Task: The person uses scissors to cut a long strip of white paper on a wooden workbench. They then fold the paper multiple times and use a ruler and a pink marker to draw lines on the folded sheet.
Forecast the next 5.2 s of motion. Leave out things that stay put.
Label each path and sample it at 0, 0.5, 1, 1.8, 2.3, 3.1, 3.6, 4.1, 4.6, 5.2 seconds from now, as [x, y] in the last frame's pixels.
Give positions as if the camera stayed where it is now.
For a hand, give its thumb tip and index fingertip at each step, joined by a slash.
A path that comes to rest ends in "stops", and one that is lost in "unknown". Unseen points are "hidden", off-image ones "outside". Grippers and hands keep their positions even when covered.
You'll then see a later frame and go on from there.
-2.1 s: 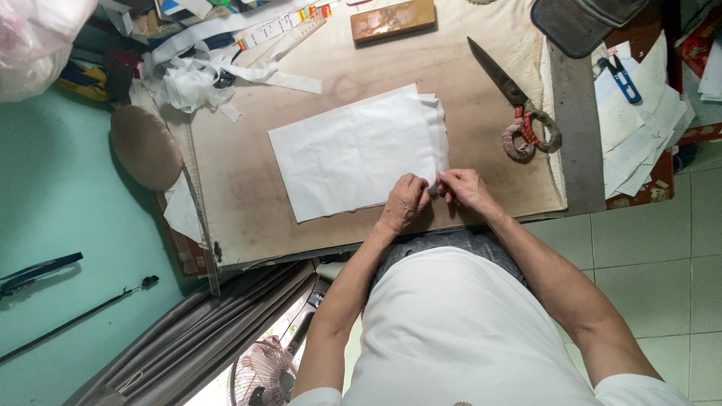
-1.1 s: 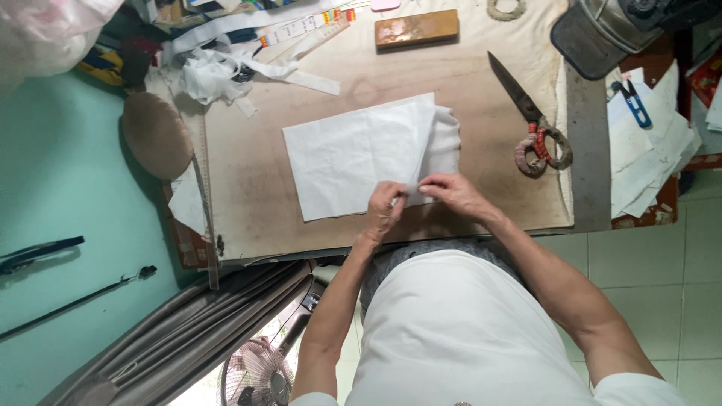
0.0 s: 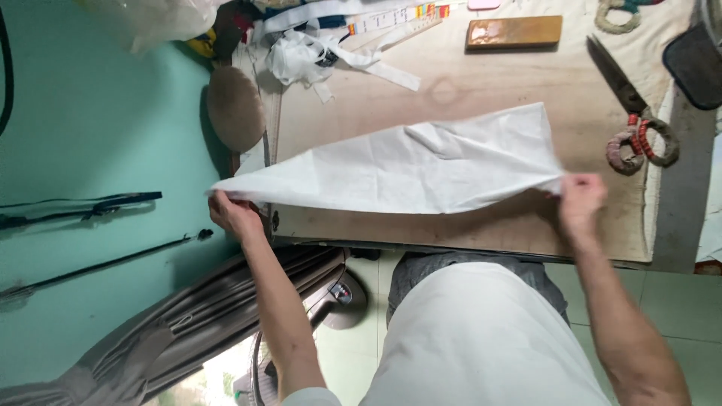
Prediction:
white paper sheet: [406, 167] [462, 108] [453, 142] [432, 174] [435, 196] [448, 173] [454, 178] [449, 175] [447, 171] [442, 172]
large tailor scissors with cloth-wrapped handles: [639, 113] [639, 113] [639, 113] [634, 97] [594, 38] [636, 32] stops
left hand: [218, 190]/[210, 198] [206, 147]/[198, 155] [281, 182]/[286, 187] [288, 203]/[270, 201] [330, 251]/[319, 242] [305, 211]/[309, 207] [399, 155]/[387, 128] [330, 202]/[308, 191] [332, 159]/[324, 144] [360, 179]/[346, 151]
right hand: [565, 177]/[570, 176] outside [641, 195]/[634, 187] [642, 154]/[648, 157] [603, 66]/[600, 67] [557, 190]/[561, 174] [507, 163]/[534, 128] [503, 158]/[532, 126] [505, 157]/[535, 125] [526, 172]/[552, 145]

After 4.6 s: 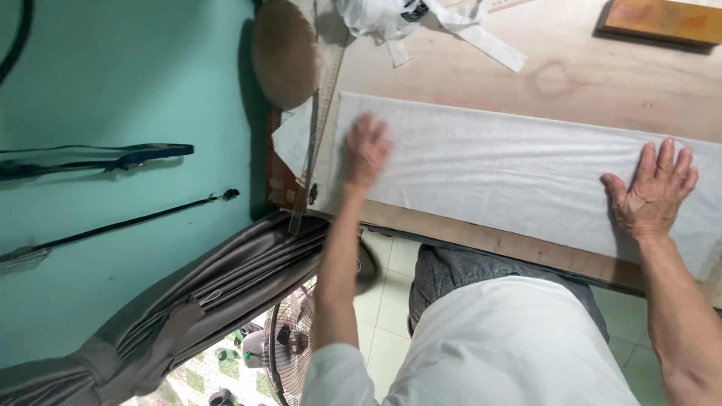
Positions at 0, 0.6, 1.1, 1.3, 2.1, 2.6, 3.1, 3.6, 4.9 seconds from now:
white paper sheet: [519, 175] [511, 174] [510, 172] [507, 169] [510, 175] [514, 178] [533, 182] [515, 181] [571, 173]
left hand: [389, 140]/[385, 121] [420, 169]/[410, 135] [495, 184]/[496, 171] [598, 207]/[615, 200] [669, 190]/[685, 167] [605, 191]/[614, 164] [483, 157]/[479, 128] [328, 182]/[317, 182] [531, 232]/[519, 199]
right hand: [604, 177]/[649, 144] [622, 198]/[663, 172] outside outside outside [669, 185]/[708, 160] [682, 182]/[716, 161] [503, 155]/[501, 135] [631, 215]/[628, 212]

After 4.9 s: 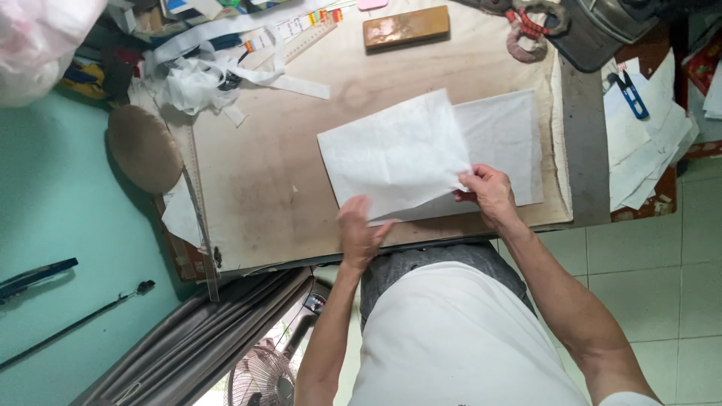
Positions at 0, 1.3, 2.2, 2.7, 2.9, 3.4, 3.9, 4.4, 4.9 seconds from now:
white paper sheet: [417, 158] [443, 160] stops
left hand: [396, 218]/[371, 196] [367, 226]/[353, 206] [365, 226]/[355, 205] [369, 227]/[355, 208] [366, 229]/[356, 208] [363, 138]/[352, 120] [355, 128]/[347, 125] [343, 134]/[345, 125] [361, 175]/[352, 179]
right hand: [459, 176]/[459, 174] [523, 189]/[525, 195] [511, 142]/[520, 142] [512, 129]/[520, 130] [509, 130]/[520, 131] [510, 111]/[520, 105] [504, 105]/[512, 106] [510, 116]/[523, 119] [509, 116]/[521, 117]

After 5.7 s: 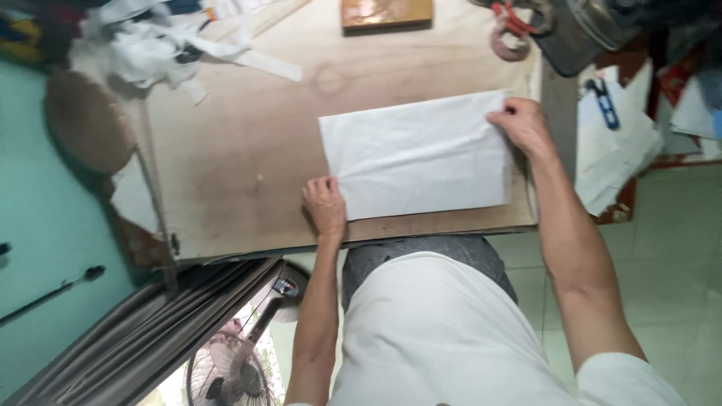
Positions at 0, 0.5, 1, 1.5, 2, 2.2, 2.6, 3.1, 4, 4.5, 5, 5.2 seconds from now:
white paper sheet: [415, 157] [415, 158] [417, 160] [421, 160] [415, 159] [414, 158] [416, 158] [413, 160] [353, 142] stops
left hand: [332, 178]/[331, 182] [344, 174]/[329, 168] [376, 177]/[377, 152] [347, 145]/[326, 127] [337, 148]/[312, 141] [343, 144]/[322, 141] [342, 147]/[325, 141] [339, 150]/[331, 148] [272, 134]/[263, 133] [296, 200]/[289, 204] stops
right hand: [489, 116]/[500, 117] [484, 119]/[503, 121] [466, 114]/[479, 94] [415, 152]/[423, 124] [488, 103]/[497, 81] [479, 105]/[489, 84] [486, 106]/[490, 85] [470, 114]/[480, 103] [416, 81]/[419, 76] [444, 146]/[451, 148] [448, 176]/[451, 173] [447, 175]/[453, 167]

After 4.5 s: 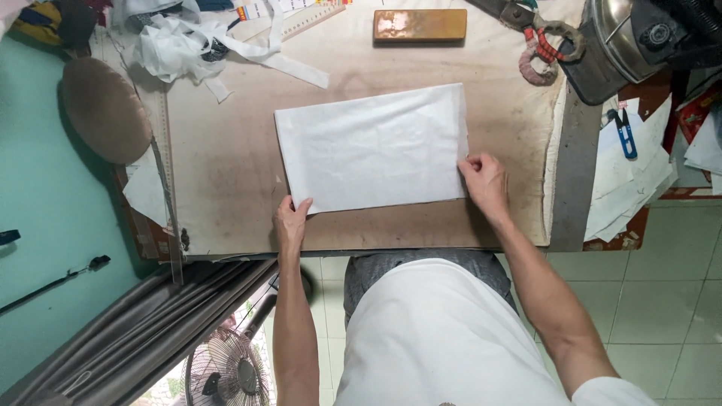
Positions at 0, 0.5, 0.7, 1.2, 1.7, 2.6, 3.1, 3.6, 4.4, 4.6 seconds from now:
white paper sheet: [372, 148] [372, 146] [372, 146] [372, 146] [371, 146] [372, 146] [373, 145] [374, 154] [369, 163] [372, 164]
left hand: [308, 202]/[300, 205] [311, 199]/[300, 202] [310, 199]/[300, 202] [310, 199]/[300, 202] [310, 200]/[300, 202] [307, 199]/[300, 202] [311, 200]/[304, 204] [303, 203]/[296, 207] [372, 157]/[365, 135] [368, 152]/[355, 123]
right hand: [462, 160]/[468, 163] [463, 190]/[466, 187] [462, 189]/[469, 181] [465, 189]/[467, 189] [460, 191]/[467, 182] [456, 190]/[464, 187] [449, 193]/[461, 186] [444, 206]/[457, 195] [376, 163]/[376, 135] [376, 160]/[383, 123]

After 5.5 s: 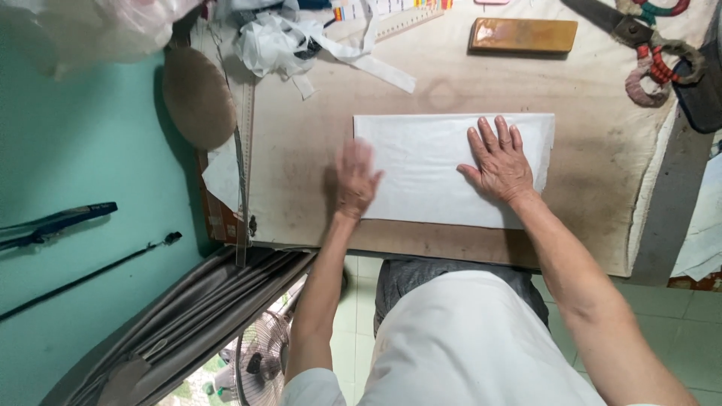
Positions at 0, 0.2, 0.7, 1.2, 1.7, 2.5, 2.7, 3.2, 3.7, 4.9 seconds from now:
brown rectangular block: [523, 36] [523, 36] [523, 36] [523, 36] [519, 38] [447, 120] stops
long clear ruler: [244, 169] [244, 169] [244, 169] [244, 169] [244, 169] [234, 181] [234, 185] stops
left hand: [385, 170]/[372, 143] [390, 184]/[382, 159] [428, 177]/[418, 145] [435, 171]/[424, 139] [336, 158]/[342, 142] [250, 190]/[242, 186] [249, 193]/[240, 187] [248, 193]/[239, 188] [248, 193]/[241, 187] [255, 252]/[252, 244]
right hand: [454, 167]/[469, 129] [456, 168]/[470, 130] [453, 167]/[465, 130] [509, 124]/[521, 98] [528, 50]/[527, 25] [394, 59]/[395, 49] outside outside outside [507, 158]/[503, 178]

